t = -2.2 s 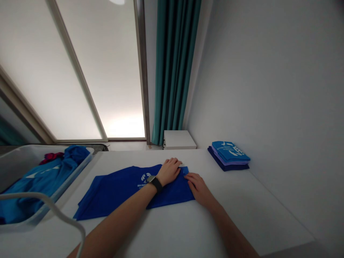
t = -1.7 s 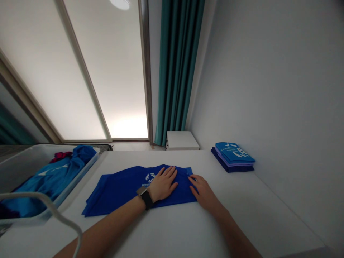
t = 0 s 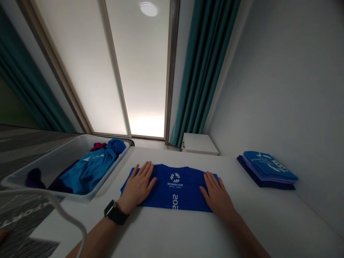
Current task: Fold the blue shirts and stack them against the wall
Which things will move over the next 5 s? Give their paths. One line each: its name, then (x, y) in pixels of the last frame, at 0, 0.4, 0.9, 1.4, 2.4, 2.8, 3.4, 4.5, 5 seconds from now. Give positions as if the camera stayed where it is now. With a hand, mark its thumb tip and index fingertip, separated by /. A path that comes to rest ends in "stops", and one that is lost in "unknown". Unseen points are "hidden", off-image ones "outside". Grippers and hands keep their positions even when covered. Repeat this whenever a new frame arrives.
royal blue printed shirt: (174, 188) (174, 188) (174, 188) (174, 188) (181, 188) (181, 187) (187, 143) (181, 182) (179, 189)
left hand: (156, 179)/(156, 166) (177, 200)/(178, 181) (153, 180)/(155, 170) (143, 172)/(146, 167) (147, 169)/(148, 168) (148, 172)/(146, 171) (150, 144)/(151, 143) (159, 181)/(165, 170) (178, 185)/(180, 172)
right hand: (199, 186)/(203, 174) (185, 194)/(187, 178) (191, 191)/(194, 177) (207, 184)/(207, 175) (211, 178)/(207, 172) (211, 179)/(213, 179) (218, 150)/(215, 150) (205, 183)/(200, 179) (182, 184)/(183, 172)

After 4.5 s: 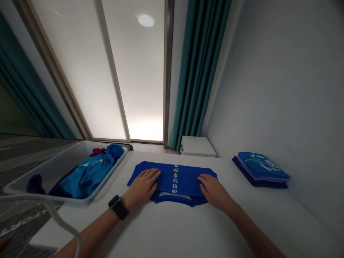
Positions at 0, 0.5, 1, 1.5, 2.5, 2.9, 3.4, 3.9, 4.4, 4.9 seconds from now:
royal blue printed shirt: (175, 183) (174, 190) (174, 190) (174, 190) (172, 192) (173, 193) (176, 194) stops
left hand: (156, 183)/(162, 173) (175, 187)/(177, 175) (172, 191)/(175, 180) (133, 169)/(138, 168) (136, 166)/(139, 163) (137, 169)/(142, 164) (138, 174)/(142, 169) (142, 176)/(144, 170) (138, 172)/(140, 169) (136, 170)/(138, 169)
right hand: (201, 185)/(197, 181) (179, 186)/(180, 174) (179, 193)/(180, 179) (178, 189)/(178, 179) (153, 185)/(149, 180) stops

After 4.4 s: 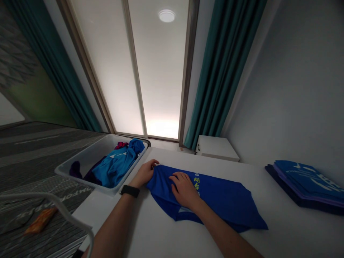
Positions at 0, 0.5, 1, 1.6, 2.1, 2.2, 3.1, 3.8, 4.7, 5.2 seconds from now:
royal blue printed shirt: (199, 198) (199, 198) (199, 197) (199, 197) (199, 197) (199, 197) (199, 197) (199, 197) (199, 194) (198, 190)
left hand: (157, 169)/(160, 165) (156, 166)/(157, 165) (164, 176)/(166, 167) (166, 180)/(166, 169) (170, 182)/(171, 169) (173, 184)/(175, 170) (186, 208)/(194, 191) (180, 200)/(181, 202) (173, 205)/(179, 203) (177, 192)/(179, 194)
right hand: (173, 184)/(168, 178) (172, 185)/(168, 178) (172, 185)/(169, 176) (176, 186)/(179, 171) (220, 193)/(222, 179) (221, 193)/(223, 179) (211, 207)/(207, 189) (222, 203)/(215, 201) (225, 216)/(220, 216) (220, 203)/(215, 201)

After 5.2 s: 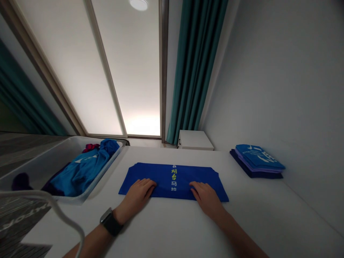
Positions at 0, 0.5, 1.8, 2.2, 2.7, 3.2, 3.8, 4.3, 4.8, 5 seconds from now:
left hand: (154, 187)/(156, 188) (149, 185)/(151, 187) (150, 197)/(152, 196) (140, 197)/(145, 196) (138, 194)/(141, 196) (145, 174)/(143, 178) (153, 216)/(155, 209) (150, 197)/(155, 193) (153, 188)/(155, 187) (153, 187)/(154, 188)
right hand: (193, 189)/(190, 188) (197, 188)/(192, 188) (197, 201)/(194, 200) (205, 203)/(200, 202) (205, 197)/(203, 200) (199, 179)/(197, 181) (197, 209)/(196, 206) (196, 197)/(195, 199) (194, 188)/(192, 189) (195, 189)/(192, 192)

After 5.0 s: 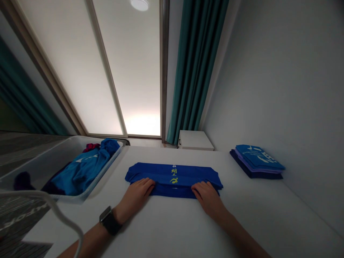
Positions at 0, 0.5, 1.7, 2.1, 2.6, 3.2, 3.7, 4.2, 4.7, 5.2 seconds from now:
royal blue printed shirt: (174, 181) (174, 181) (174, 181) (174, 182) (174, 181) (174, 182) (174, 182) (174, 182) (174, 181) (175, 157)
left hand: (153, 186)/(154, 187) (159, 207)/(165, 192) (127, 181)/(129, 180) (123, 192)/(124, 192) (122, 193)/(127, 190) (175, 187)/(178, 174) (152, 185)/(156, 173) (145, 166)/(149, 163) (143, 167)/(143, 167) (138, 166)/(142, 166)
right hand: (195, 189)/(192, 191) (192, 197)/(185, 193) (217, 187)/(215, 187) (224, 198)/(217, 195) (228, 199)/(219, 198) (180, 183)/(182, 171) (194, 183)/(195, 172) (202, 170)/(200, 165) (207, 172)/(208, 172) (214, 163)/(210, 161)

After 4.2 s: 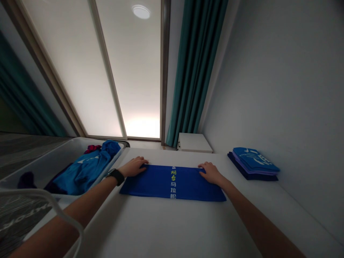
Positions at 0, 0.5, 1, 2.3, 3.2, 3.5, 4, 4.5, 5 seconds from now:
royal blue printed shirt: (173, 183) (173, 182) (174, 159) (174, 186) (174, 190) stops
left hand: (146, 168)/(149, 164) (144, 168)/(143, 168) (139, 167)/(142, 167) (156, 186)/(159, 173) (146, 170)/(147, 172) (147, 169)/(146, 173) (145, 167)/(140, 175) (145, 168)/(143, 171) (177, 173)/(175, 173)
right hand: (201, 172)/(199, 167) (206, 173)/(206, 173) (212, 165)/(208, 163) (191, 186)/(192, 174) (203, 173)/(201, 174) (202, 173)/(202, 177) (204, 174)/(206, 179) (202, 173)/(202, 176) (180, 173)/(181, 175)

